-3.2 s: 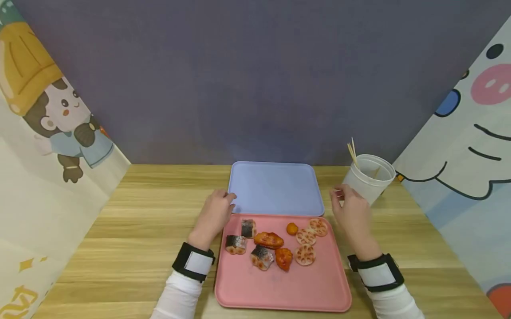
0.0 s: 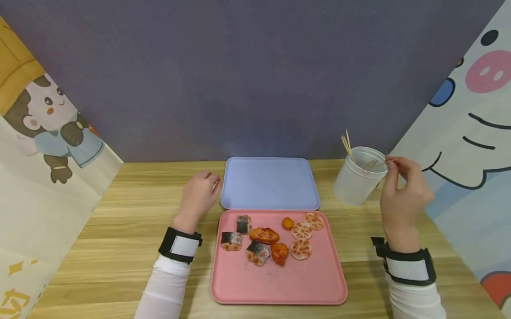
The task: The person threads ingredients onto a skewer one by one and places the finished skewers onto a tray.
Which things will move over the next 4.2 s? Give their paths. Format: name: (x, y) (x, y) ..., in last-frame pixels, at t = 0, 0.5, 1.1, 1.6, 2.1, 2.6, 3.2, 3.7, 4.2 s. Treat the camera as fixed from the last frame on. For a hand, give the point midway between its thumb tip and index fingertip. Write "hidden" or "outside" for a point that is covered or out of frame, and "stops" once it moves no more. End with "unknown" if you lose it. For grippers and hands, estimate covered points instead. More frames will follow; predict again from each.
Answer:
wooden skewer: (375, 165) (377, 169) (345, 175) (295, 190) (285, 189) (284, 189) (271, 171) (274, 175) (280, 178)
left hand: (220, 181) (233, 178) (253, 178) (278, 187) (285, 194) (281, 194) (281, 180) (284, 183) (292, 187)
right hand: (399, 158) (403, 162) (361, 169) (319, 180) (307, 181) (308, 180) (313, 179) (308, 194) (304, 211)

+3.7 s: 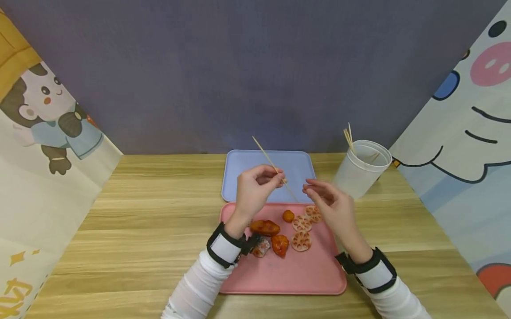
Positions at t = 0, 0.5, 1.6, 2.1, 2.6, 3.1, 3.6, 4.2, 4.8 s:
wooden skewer: (275, 168) (282, 171) (307, 168) (326, 168) (332, 169) (329, 169) (314, 161) (293, 156) (283, 151)
lotus root slice: (301, 241) (301, 241) (301, 241) (301, 241) (303, 244) (302, 244) (298, 227) (272, 194) (250, 171)
left hand: (286, 176) (294, 181) (310, 223) (308, 240) (308, 246) (309, 245) (305, 228) (278, 195) (255, 172)
right hand: (310, 187) (306, 204) (334, 197) (352, 197) (358, 198) (357, 197) (343, 188) (326, 180) (318, 174)

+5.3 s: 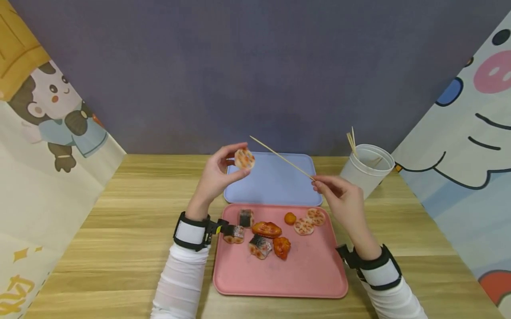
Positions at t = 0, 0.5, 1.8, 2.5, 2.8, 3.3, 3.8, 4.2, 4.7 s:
wooden skewer: (283, 158) (282, 159) (272, 168) (273, 170) stops
lotus root slice: (244, 159) (234, 150) (226, 144) (231, 146) (233, 146) (239, 149) (245, 152) (247, 153) (248, 155)
left hand: (249, 158) (236, 149) (228, 141) (233, 143) (234, 143) (239, 146) (245, 149) (247, 151) (249, 153)
right hand: (319, 181) (319, 182) (310, 190) (311, 192) stops

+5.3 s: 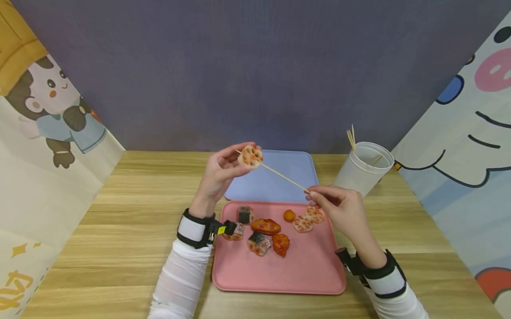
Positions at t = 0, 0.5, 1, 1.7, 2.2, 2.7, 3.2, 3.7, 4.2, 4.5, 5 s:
wooden skewer: (273, 171) (270, 172) (270, 173) (267, 174) (271, 171) (297, 162) (318, 164) (334, 169) stops
lotus root slice: (251, 158) (275, 174) (275, 175) (289, 188) (291, 186) (315, 178) (336, 180) (350, 184) stops
left hand: (254, 158) (278, 173) (279, 176) (292, 190) (295, 188) (306, 200) (312, 216) (312, 222) stops
right hand: (312, 194) (308, 198) (308, 199) (305, 201) (309, 200) (333, 190) (351, 190) (365, 194) stops

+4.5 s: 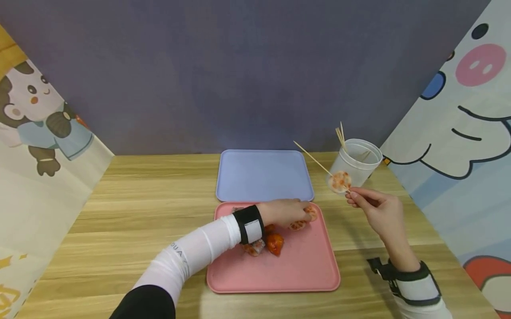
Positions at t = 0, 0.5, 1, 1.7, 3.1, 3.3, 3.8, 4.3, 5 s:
wooden skewer: (323, 167) (322, 166) (304, 164) (287, 156) (270, 155) (271, 157) (266, 165) stops
lotus root slice: (339, 182) (339, 181) (321, 178) (306, 171) (290, 168) (293, 170) (291, 178) stops
lotus root slice: (297, 223) (297, 224) (296, 214) (275, 192) (238, 157) (230, 150) (216, 142) stops
left hand: (306, 223) (304, 223) (302, 218) (281, 195) (242, 156) (234, 150) (219, 140) stops
right hand: (355, 191) (354, 191) (336, 189) (321, 180) (305, 178) (308, 181) (307, 188) stops

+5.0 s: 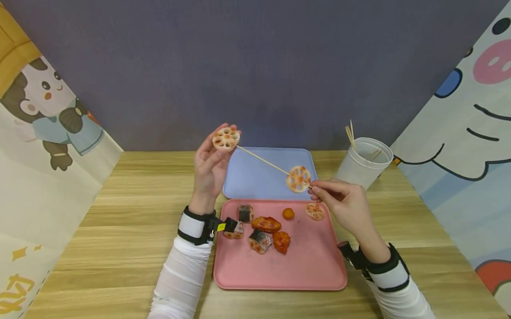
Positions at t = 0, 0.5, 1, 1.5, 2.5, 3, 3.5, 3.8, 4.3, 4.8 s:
lotus root slice: (226, 139) (230, 141) (234, 144) (244, 147) (244, 147) (246, 149) (248, 149) (247, 150) (248, 149) (241, 149)
left hand: (226, 135) (230, 138) (235, 142) (244, 146) (244, 146) (248, 148) (250, 148) (248, 147) (246, 144) (240, 143)

